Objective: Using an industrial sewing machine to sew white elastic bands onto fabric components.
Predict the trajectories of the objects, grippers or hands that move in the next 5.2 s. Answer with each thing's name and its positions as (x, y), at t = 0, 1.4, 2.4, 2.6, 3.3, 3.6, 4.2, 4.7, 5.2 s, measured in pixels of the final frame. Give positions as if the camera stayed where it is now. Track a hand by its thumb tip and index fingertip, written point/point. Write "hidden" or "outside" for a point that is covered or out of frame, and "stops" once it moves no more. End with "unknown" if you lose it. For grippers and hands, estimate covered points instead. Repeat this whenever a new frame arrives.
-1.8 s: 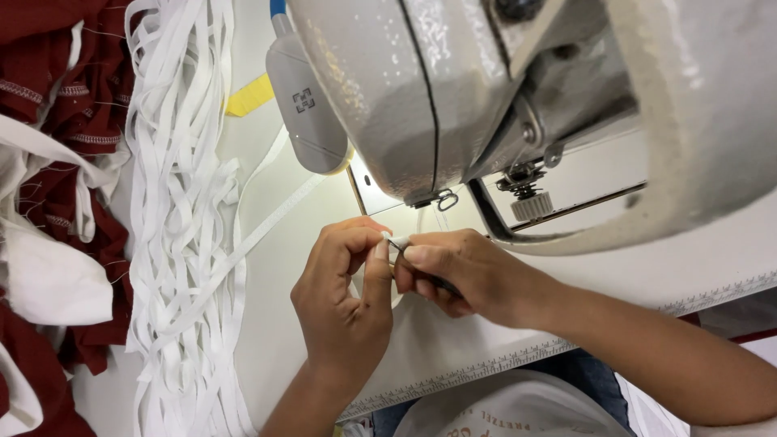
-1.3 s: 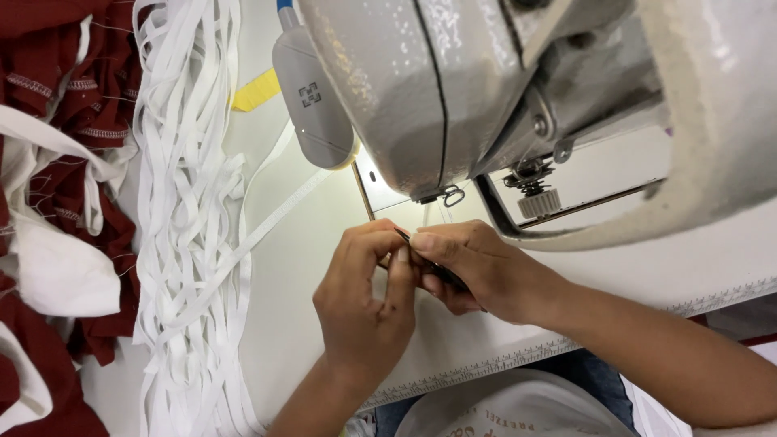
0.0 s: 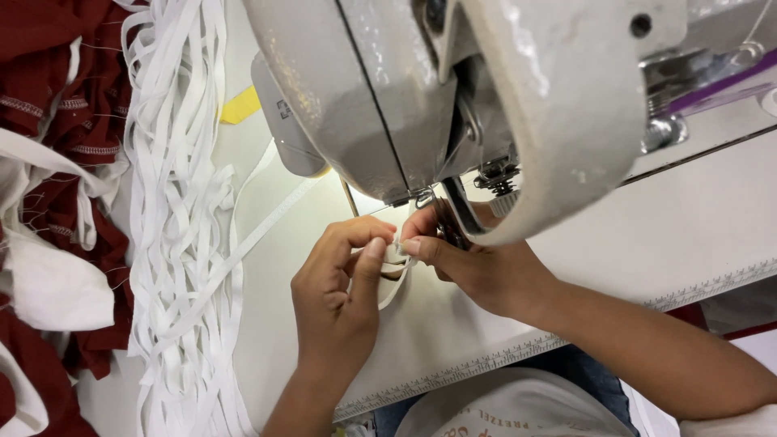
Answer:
black thread snips: (448, 226) (553, 375) (453, 236) (425, 223) (416, 224) (417, 223) (418, 222) (417, 224) (411, 228)
white elastic band: (395, 257) (476, 436) (400, 281) (400, 287) (391, 286) (393, 287) (395, 286) stops
left hand: (375, 241)/(394, 241) outside (388, 246)/(397, 256) (376, 236)/(387, 245) (371, 238)/(384, 247) (371, 239)/(382, 246) (375, 239)/(385, 247) (375, 242)/(385, 249) (381, 243)/(389, 251)
right hand: (406, 242)/(408, 249) (486, 398)/(492, 415) (410, 236)/(412, 245) (409, 241)/(417, 202) (405, 233)/(425, 224) stops

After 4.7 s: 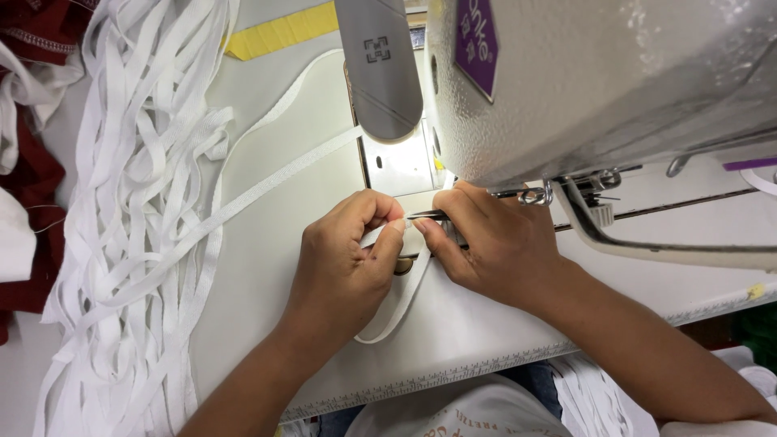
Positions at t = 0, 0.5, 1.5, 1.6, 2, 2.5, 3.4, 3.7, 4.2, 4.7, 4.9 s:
black thread snips: (436, 216) (429, 219) (471, 228) (481, 229) (496, 250) (454, 221) (440, 228) (451, 222) (469, 244) (456, 222) (446, 222)
white elastic band: (413, 277) (415, 280) (430, 254) (434, 252) (435, 264) (425, 279) (425, 290) (426, 283) (420, 273) stops
left hand: (398, 226)/(407, 236) (403, 229)/(409, 239) (405, 245)/(417, 257) (414, 240)/(426, 247) (422, 232)/(423, 235) (404, 229)/(402, 216) (406, 233)/(406, 222) (407, 232)/(402, 218) (429, 232)/(430, 242) (411, 228)/(414, 238) (406, 225)/(410, 237)
right hand: (424, 226)/(443, 225) (430, 224)/(442, 221) (435, 230)/(443, 245) (437, 227)/(447, 247) (450, 233)/(442, 238) (442, 234)/(447, 203) (432, 237)/(440, 221) (437, 238)/(440, 211) (436, 233)/(444, 246) (431, 249)/(432, 201) (435, 235)/(448, 217)

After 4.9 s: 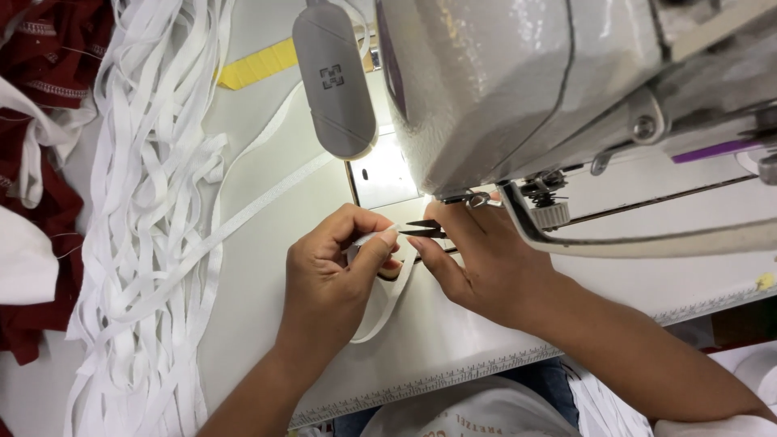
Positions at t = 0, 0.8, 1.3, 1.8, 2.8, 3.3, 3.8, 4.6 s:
black thread snips: (430, 229) (424, 230) (423, 232) (419, 236) (505, 344) outside (585, 381) outside
white elastic band: (399, 279) (401, 282) (401, 283) (400, 283) (413, 339) outside outside (510, 436)
left hand: (389, 235)/(393, 247) (392, 237)/(399, 251) (393, 236)/(400, 247) (396, 241)/(401, 254) (413, 355)/(431, 336) outside/(492, 419) outside outside
right hand: (419, 242)/(432, 225) (412, 242)/(428, 235) (415, 240)/(434, 244) (416, 242)/(430, 246) (451, 335)/(454, 351) outside (516, 388)/(515, 405) outside

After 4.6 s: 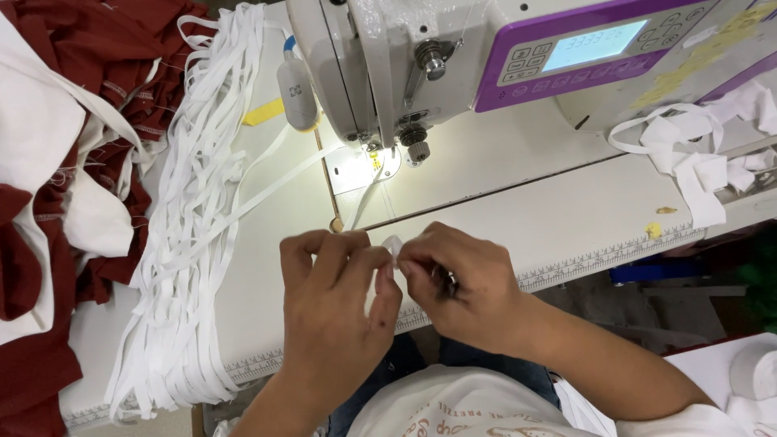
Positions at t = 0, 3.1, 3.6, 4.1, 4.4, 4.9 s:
black thread snips: (448, 280) (665, 133) stops
white elastic band: (391, 250) hidden (456, 245) (439, 269) (445, 264) (448, 257)
right hand: (408, 258)/(403, 266) (472, 260)/(454, 232) (489, 248)/(482, 233) (474, 257)/(471, 256) (464, 271)/(460, 256) (468, 261)/(458, 249)

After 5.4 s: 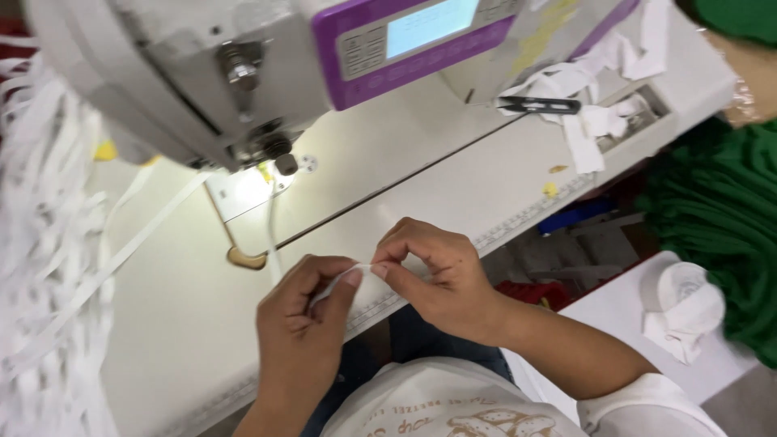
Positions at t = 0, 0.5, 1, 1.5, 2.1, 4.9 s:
black thread snips: (540, 106) (540, 95) (387, 260) (411, 291) (410, 290) hidden
white elastic band: (352, 269) (325, 271) (326, 271) (337, 277) (337, 275) (362, 259)
left hand: (354, 274)/(357, 277) (346, 260)/(353, 266) (342, 262)/(350, 263) (346, 273)/(350, 271) (344, 271)/(349, 269) (386, 251)/(388, 245)
right hand: (376, 262)/(380, 274) (556, 90)/(541, 89) (399, 271)/(388, 284) (388, 270)/(398, 317) (389, 269)/(399, 315) (434, 264)/(410, 276)

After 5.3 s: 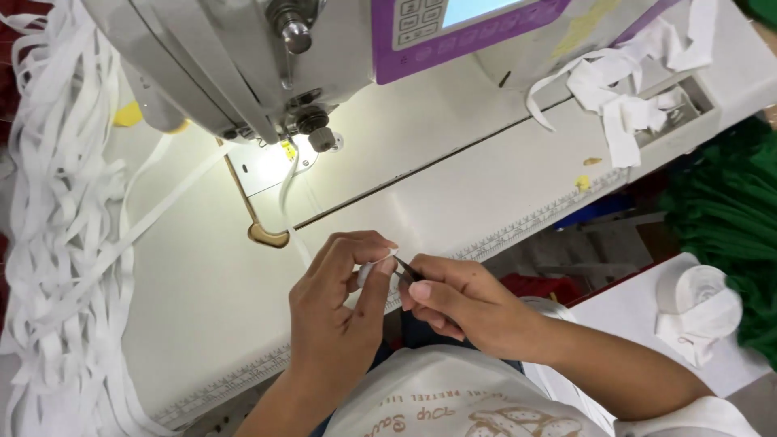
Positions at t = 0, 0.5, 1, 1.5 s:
white elastic band: (370, 267) (371, 275) (366, 272) (367, 284)
left hand: (383, 262)/(388, 263) (384, 271)/(390, 271) (378, 269)/(388, 267) (384, 278)/(394, 286)

